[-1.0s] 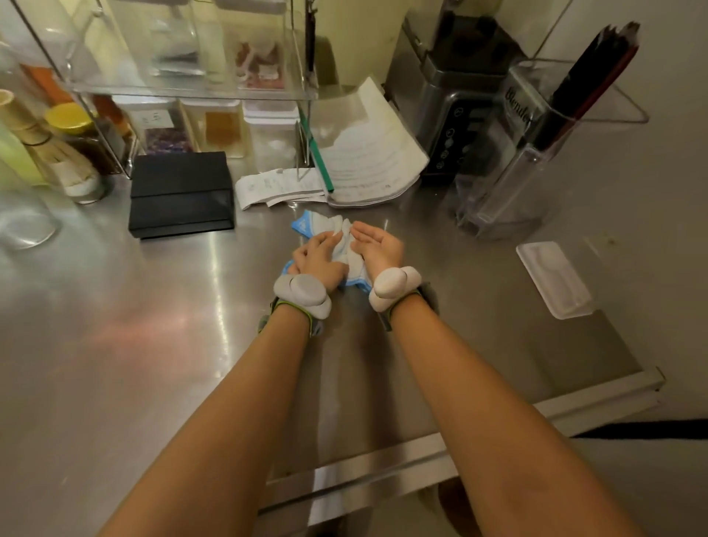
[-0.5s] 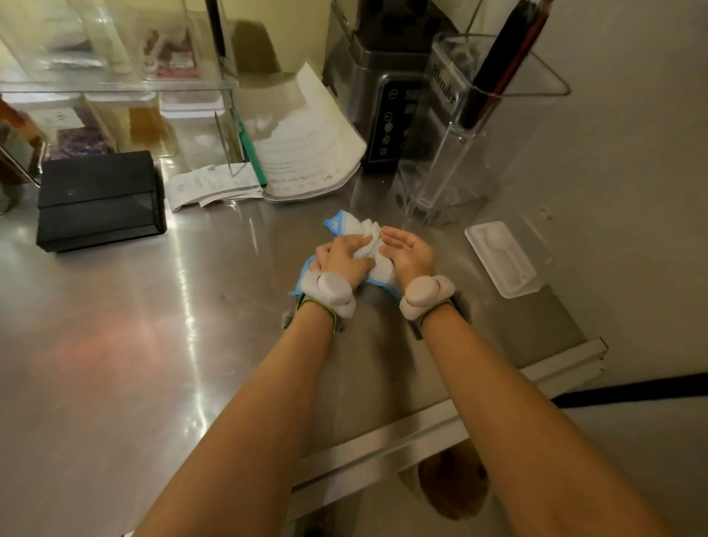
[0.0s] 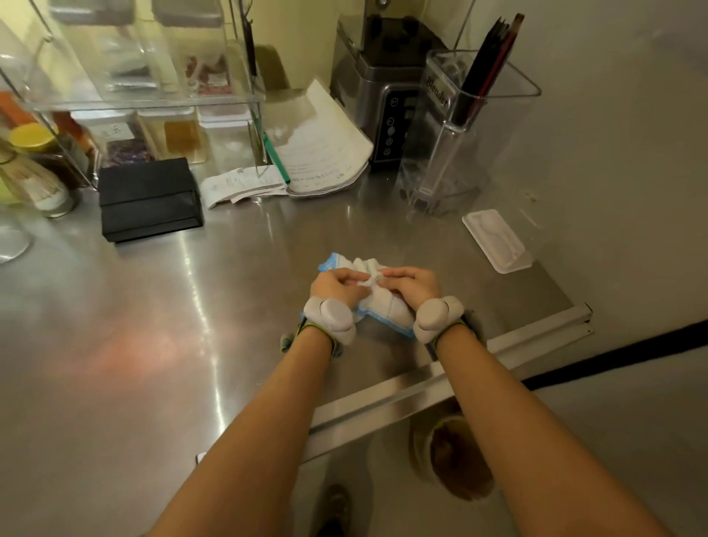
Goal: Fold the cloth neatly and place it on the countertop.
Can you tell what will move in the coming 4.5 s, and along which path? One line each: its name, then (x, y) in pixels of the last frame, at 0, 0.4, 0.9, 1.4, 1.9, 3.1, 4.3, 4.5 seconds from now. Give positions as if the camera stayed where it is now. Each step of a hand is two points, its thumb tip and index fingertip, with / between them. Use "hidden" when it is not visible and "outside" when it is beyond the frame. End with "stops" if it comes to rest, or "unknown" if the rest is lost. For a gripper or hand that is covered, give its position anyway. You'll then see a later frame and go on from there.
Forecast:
white cloth with blue trim: (367, 291) (288, 326) (192, 386) (216, 378) (230, 323) (193, 171) (197, 182) (172, 174)
left hand: (369, 290)/(366, 278) (287, 327)/(283, 315) (180, 364)/(160, 366) (152, 343)/(145, 350) (188, 269)/(199, 245) (157, 84)/(145, 104) (131, 12)/(140, 52) (134, 10)/(150, 58)
right hand: (378, 283)/(378, 275) (296, 313)/(299, 306) (212, 346)/(220, 334) (234, 327)/(243, 326) (233, 263)/(228, 293) (178, 4)/(193, 32) (149, 22)/(162, 33) (130, 8)/(129, 24)

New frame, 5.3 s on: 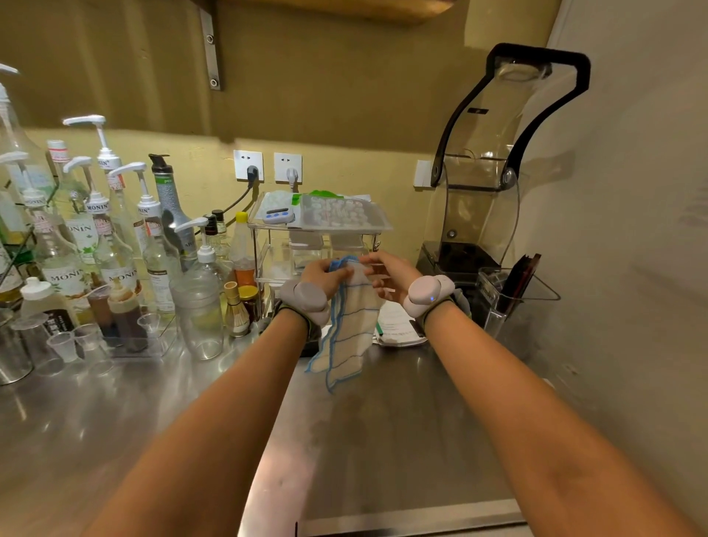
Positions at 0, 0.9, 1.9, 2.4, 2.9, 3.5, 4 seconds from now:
white cloth with blue trim: (348, 321) (354, 321) (359, 415) (356, 406) (356, 416) (353, 361) (350, 360)
left hand: (350, 268)/(351, 275) (342, 286)/(343, 279) (352, 419)/(343, 418) (340, 407)/(334, 413) (344, 421)/(334, 427) (336, 364)/(321, 347) (330, 364)/(332, 356)
right hand: (369, 258)/(360, 265) (360, 298)/(367, 295) (372, 416)/(371, 410) (363, 389)/(366, 390) (369, 405)/(379, 412) (364, 361)/(369, 356) (365, 359)/(368, 358)

